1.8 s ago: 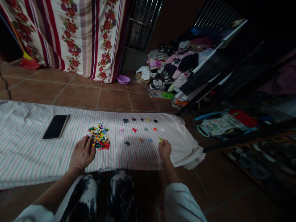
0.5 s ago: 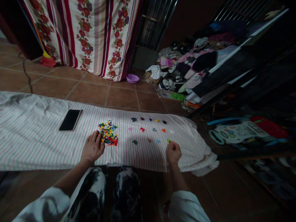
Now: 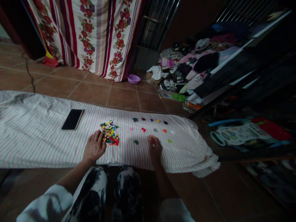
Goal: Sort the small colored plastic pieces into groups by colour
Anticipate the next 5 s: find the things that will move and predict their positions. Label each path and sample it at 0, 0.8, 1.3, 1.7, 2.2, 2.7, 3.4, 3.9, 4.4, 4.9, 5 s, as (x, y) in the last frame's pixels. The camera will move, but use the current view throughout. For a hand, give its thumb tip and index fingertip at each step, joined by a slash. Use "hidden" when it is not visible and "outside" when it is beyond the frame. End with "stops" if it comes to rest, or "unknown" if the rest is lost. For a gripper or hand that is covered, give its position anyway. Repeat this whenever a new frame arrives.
small dark green plastic piece: hidden hidden hidden (119, 138) (118, 138) (118, 139) (128, 136) (138, 140) (135, 141) stops
right hand: (151, 139)/(149, 137) (122, 141)/(117, 139) (122, 142)/(117, 139) (121, 141)/(117, 139) (120, 141)/(116, 139) (121, 142)/(118, 140) (130, 139)/(127, 137) (140, 142)/(137, 139) (138, 142)/(136, 139) stops

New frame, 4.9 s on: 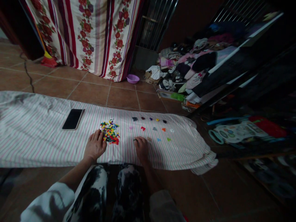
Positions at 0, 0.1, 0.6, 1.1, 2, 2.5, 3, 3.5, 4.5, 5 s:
small purple plastic piece: hidden hidden hidden hidden hidden hidden (117, 135) (117, 134) (133, 124) (151, 119)
right hand: (136, 141)/(135, 138) (137, 141)/(135, 138) (122, 139)/(118, 137) (121, 138)/(117, 135) (119, 137)/(118, 135) (119, 137)/(118, 135) (119, 137)/(117, 136) (120, 136)/(117, 136) (134, 127)/(131, 125) (153, 121)/(151, 120)

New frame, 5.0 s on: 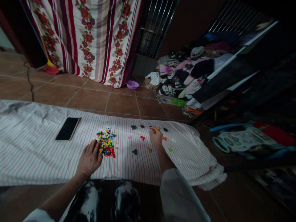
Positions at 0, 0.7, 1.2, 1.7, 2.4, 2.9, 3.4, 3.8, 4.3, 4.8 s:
right hand: (152, 130)/(150, 128) (154, 126)/(152, 125) (153, 128)/(150, 126) (150, 128)/(149, 127) (151, 128)/(149, 127) (151, 125)/(149, 123) (120, 144)/(117, 143) (112, 155)/(108, 152) stops

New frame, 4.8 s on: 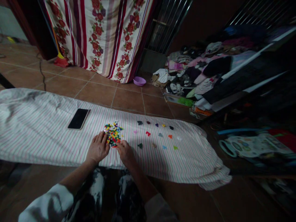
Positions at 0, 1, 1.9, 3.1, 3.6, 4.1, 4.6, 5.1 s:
small black plastic piece: hidden (116, 144) (147, 138) (176, 127) (175, 127) (173, 127) (173, 127) hidden
right hand: (117, 148)/(115, 144) (117, 146)/(116, 145) (145, 141)/(142, 138) (176, 129)/(174, 127) (175, 131)/(172, 127) unknown

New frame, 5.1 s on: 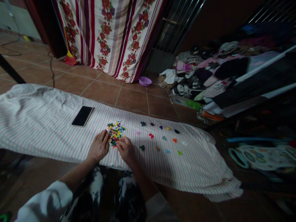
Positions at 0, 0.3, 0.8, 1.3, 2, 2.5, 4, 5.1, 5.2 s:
small black plastic piece: hidden hidden hidden hidden hidden (113, 139) hidden (179, 132) (179, 132)
right hand: (119, 145)/(115, 143) (116, 145)/(113, 144) (113, 142)/(112, 145) (113, 142)/(113, 145) (112, 142)/(112, 143) (114, 141)/(112, 140) unknown

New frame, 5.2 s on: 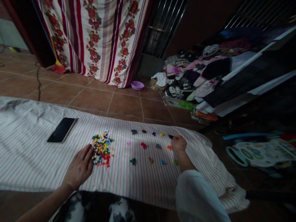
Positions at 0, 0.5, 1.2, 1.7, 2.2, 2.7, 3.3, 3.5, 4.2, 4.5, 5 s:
small orange plastic piece: hidden hidden hidden hidden hidden (103, 162) (106, 159) (108, 159) (148, 152) (163, 150) (173, 149)
right hand: (175, 138)/(173, 137) (174, 139)/(172, 138) (151, 137)/(150, 135) (112, 161)/(108, 159) (105, 165)/(103, 162) (104, 165)/(102, 161) (108, 162)/(105, 160) (110, 162)/(107, 159) (149, 156)/(147, 152) (165, 154)/(164, 149) (177, 153)/(174, 150)

